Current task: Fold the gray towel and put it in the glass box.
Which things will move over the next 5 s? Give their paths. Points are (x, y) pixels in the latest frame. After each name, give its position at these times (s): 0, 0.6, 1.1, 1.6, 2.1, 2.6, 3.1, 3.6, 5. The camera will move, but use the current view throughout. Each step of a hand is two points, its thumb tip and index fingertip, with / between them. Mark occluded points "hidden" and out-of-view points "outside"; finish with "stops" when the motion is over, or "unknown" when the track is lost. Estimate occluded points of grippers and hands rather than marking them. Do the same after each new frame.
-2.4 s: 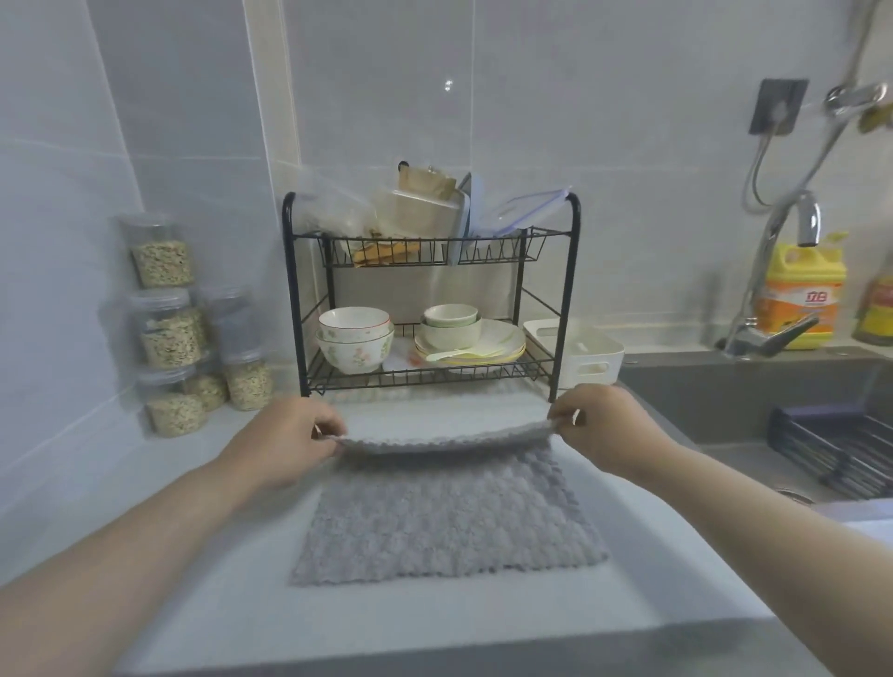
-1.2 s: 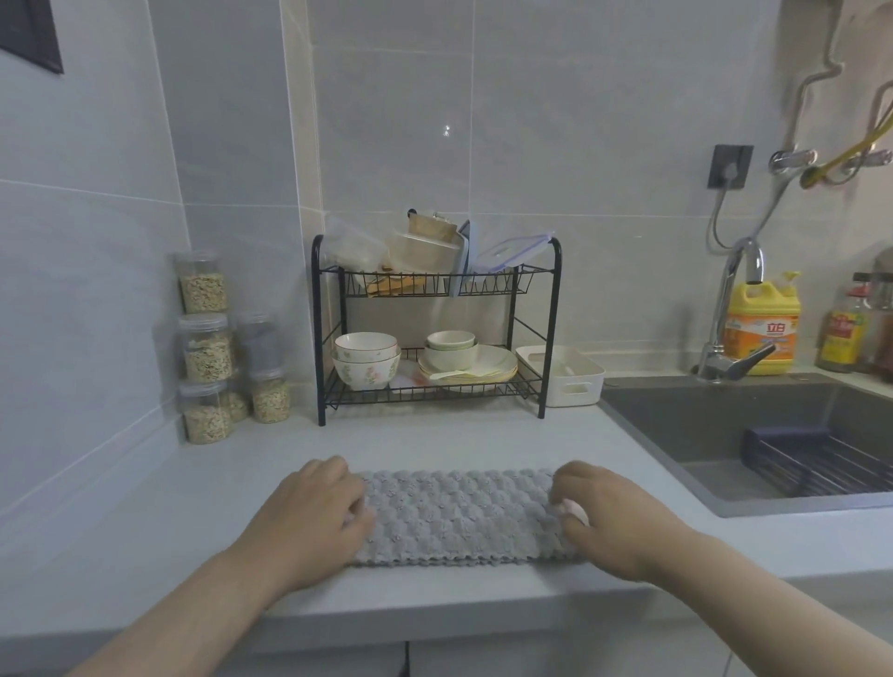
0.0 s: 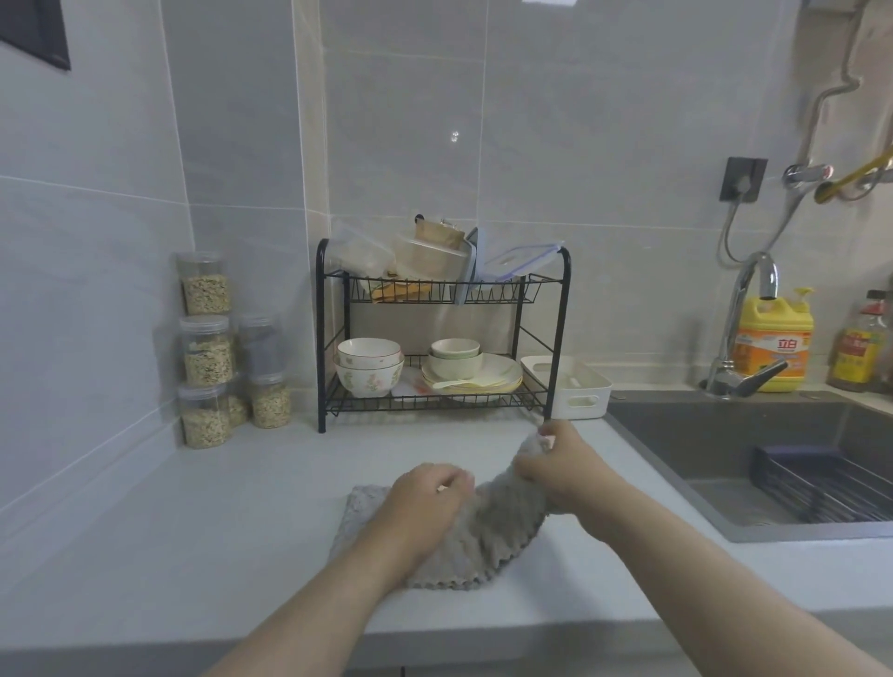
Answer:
gray textured towel: (460, 537) (399, 528) (395, 528) (397, 532) (401, 527) (426, 514) (436, 481) (428, 495) (438, 357)
left hand: (470, 466)/(474, 481) (362, 507)/(353, 497) (343, 487)/(353, 483) (377, 520)/(376, 478) (384, 515)/(365, 482) (407, 501)/(403, 485) (400, 475)/(412, 465) (369, 449)/(403, 476) (423, 334)/(426, 348)
right hand: (518, 458)/(530, 429) (435, 472)/(431, 463) (447, 482)/(428, 473) (422, 520)/(428, 478) (433, 499)/(463, 536) (460, 488)/(462, 465) (482, 489)/(463, 469) (487, 470)/(462, 475) (438, 365)/(452, 313)

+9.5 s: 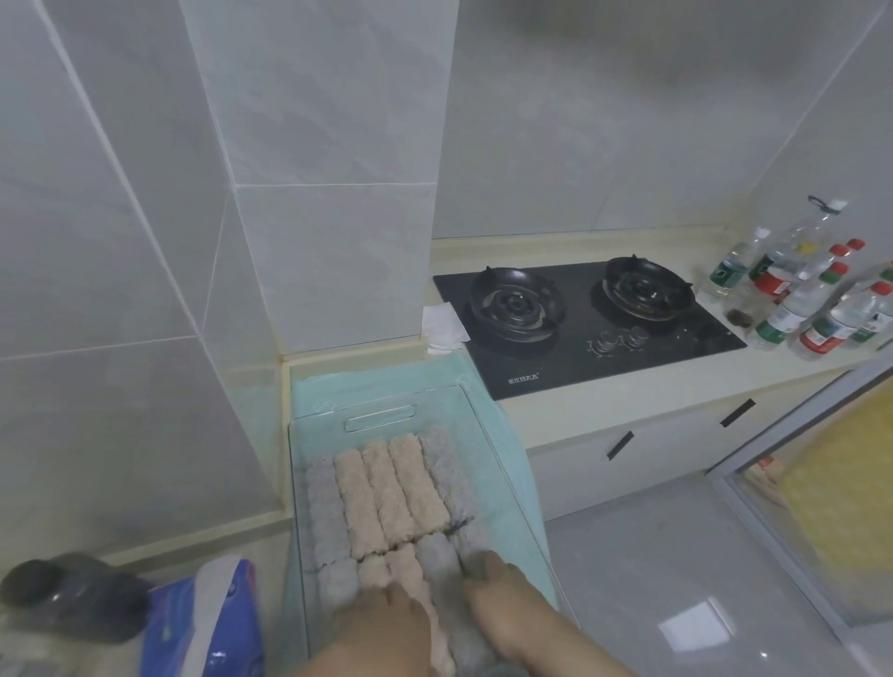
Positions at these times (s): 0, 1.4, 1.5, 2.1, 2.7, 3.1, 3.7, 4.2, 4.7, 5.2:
gray textured towel: (452, 597) (454, 598) (454, 597) (451, 586) (454, 597) (454, 589) (457, 574) stops
left hand: (417, 635)/(410, 583) (404, 578)/(387, 566) (396, 565)/(369, 550) (447, 601)/(427, 552) (413, 603)/(388, 543) (397, 639)/(397, 564) (380, 652)/(374, 572) (391, 599)/(358, 529) (381, 517)/(342, 480) (386, 503)/(355, 469)
right hand: (449, 567)/(458, 574) (440, 528)/(439, 507) (440, 517)/(434, 498) (473, 580)/(465, 559) (471, 571)/(446, 534) (447, 599)/(424, 552) (460, 632)/(422, 584) (437, 557)/(417, 547) (412, 489)/(411, 463) (409, 490)/(409, 463)

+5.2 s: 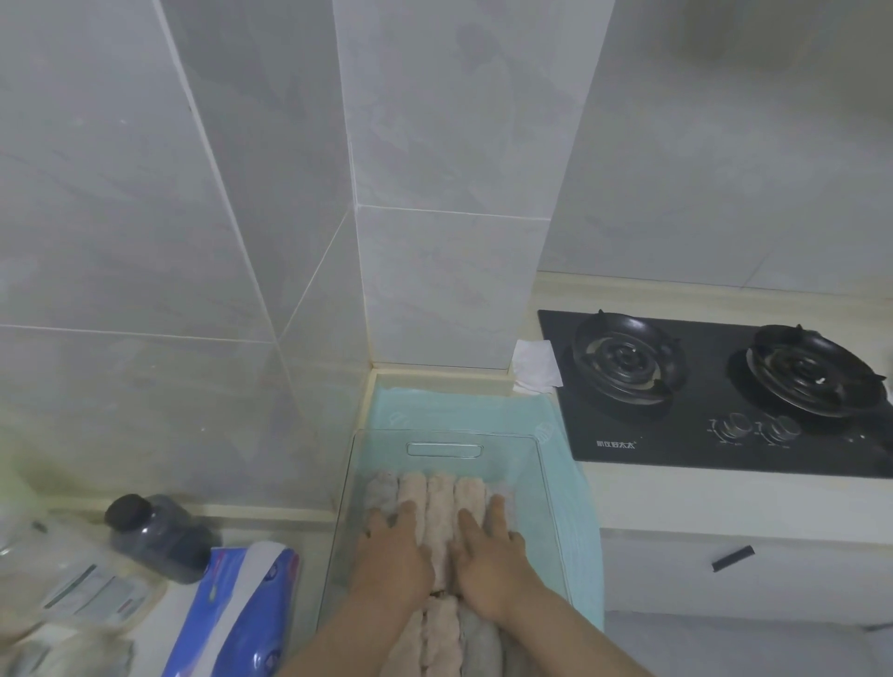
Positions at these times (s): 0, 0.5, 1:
left hand: (427, 541)/(407, 495) (431, 591)/(398, 524) (421, 672)/(396, 598)
right hand: (453, 536)/(462, 505) (452, 605)/(465, 561) outside/(456, 612)

